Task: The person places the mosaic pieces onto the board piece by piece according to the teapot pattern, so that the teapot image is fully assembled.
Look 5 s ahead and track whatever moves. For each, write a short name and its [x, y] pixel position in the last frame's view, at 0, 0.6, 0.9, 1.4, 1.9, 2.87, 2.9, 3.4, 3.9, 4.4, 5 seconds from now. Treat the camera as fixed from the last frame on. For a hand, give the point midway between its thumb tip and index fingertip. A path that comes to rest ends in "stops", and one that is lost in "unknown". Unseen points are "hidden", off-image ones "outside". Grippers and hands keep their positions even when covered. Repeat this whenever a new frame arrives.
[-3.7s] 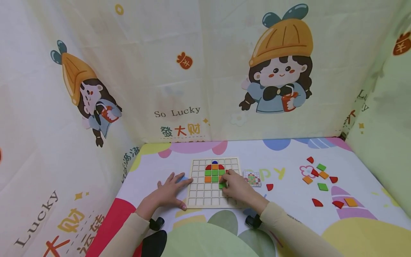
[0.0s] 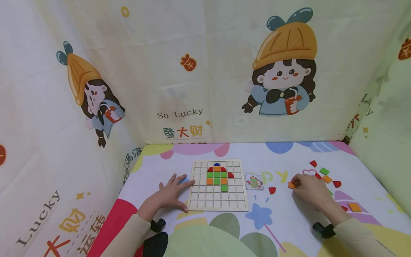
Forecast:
orange square tile: [292, 185] [288, 181] [285, 182] [276, 180] [260, 179] [223, 185] [222, 185] [218, 186] stops
right hand: [295, 190] [287, 187] [285, 188] [275, 185] [259, 183] [220, 191] [219, 192] [216, 191] [217, 190] [228, 193] [298, 200]

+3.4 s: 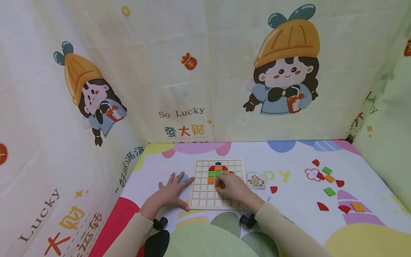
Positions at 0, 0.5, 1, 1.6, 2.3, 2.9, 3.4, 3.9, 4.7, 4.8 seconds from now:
green square tile: [327, 170] [327, 170] [327, 170] [327, 170] [327, 170] [326, 170] [325, 176] [319, 182] [288, 180] [283, 181]
right hand: [217, 191] [218, 190] [229, 192] [300, 200] [328, 195] [325, 174] [324, 182] [318, 186] [288, 185] [284, 186]

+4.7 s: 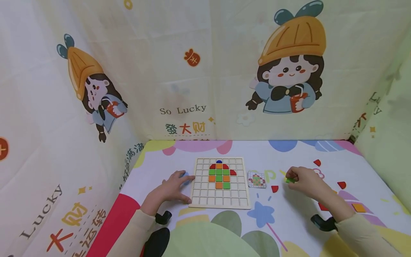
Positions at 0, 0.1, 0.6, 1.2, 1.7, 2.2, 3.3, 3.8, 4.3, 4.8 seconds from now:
green square tile: [290, 181] [285, 181] [260, 181] [232, 186] [214, 189] [211, 186] stops
right hand: [290, 185] [286, 186] [265, 186] [235, 190] [217, 190] [210, 189] [212, 190] [234, 187] [275, 189] [317, 193]

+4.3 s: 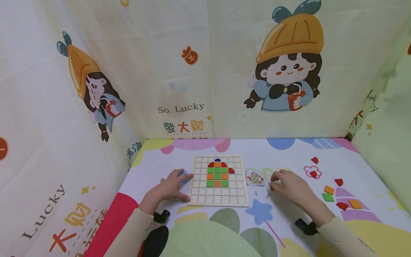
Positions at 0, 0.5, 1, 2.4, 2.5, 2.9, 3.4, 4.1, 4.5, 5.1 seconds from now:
orange square tile: [329, 190] [329, 190] [329, 190] [307, 183] [301, 183] [287, 184] [271, 182] [245, 185] [233, 189] [225, 191]
right hand: [273, 187] [315, 191] [339, 200] [312, 188] [304, 189] [289, 189] [272, 187] [247, 188] [235, 193] [226, 195]

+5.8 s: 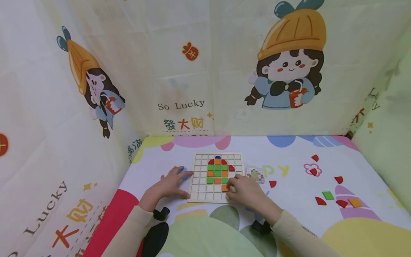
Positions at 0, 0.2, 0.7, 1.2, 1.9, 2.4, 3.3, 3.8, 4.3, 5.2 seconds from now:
green square tile: [328, 196] [328, 196] [328, 196] [328, 197] [327, 198] [330, 199] [306, 189] [287, 185] [266, 178] [232, 183]
right hand: [228, 194] [232, 194] [257, 194] [300, 198] [328, 204] [329, 205] [305, 194] [285, 189] [265, 181] [230, 189]

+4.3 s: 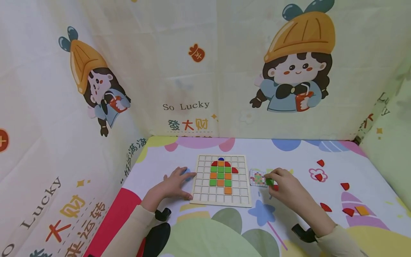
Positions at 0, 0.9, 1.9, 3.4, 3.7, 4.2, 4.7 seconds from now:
green square tile: [270, 182] [235, 185] [220, 188] stops
right hand: [268, 185] [233, 192] [218, 194] [254, 198] [273, 199] [306, 205] [328, 205]

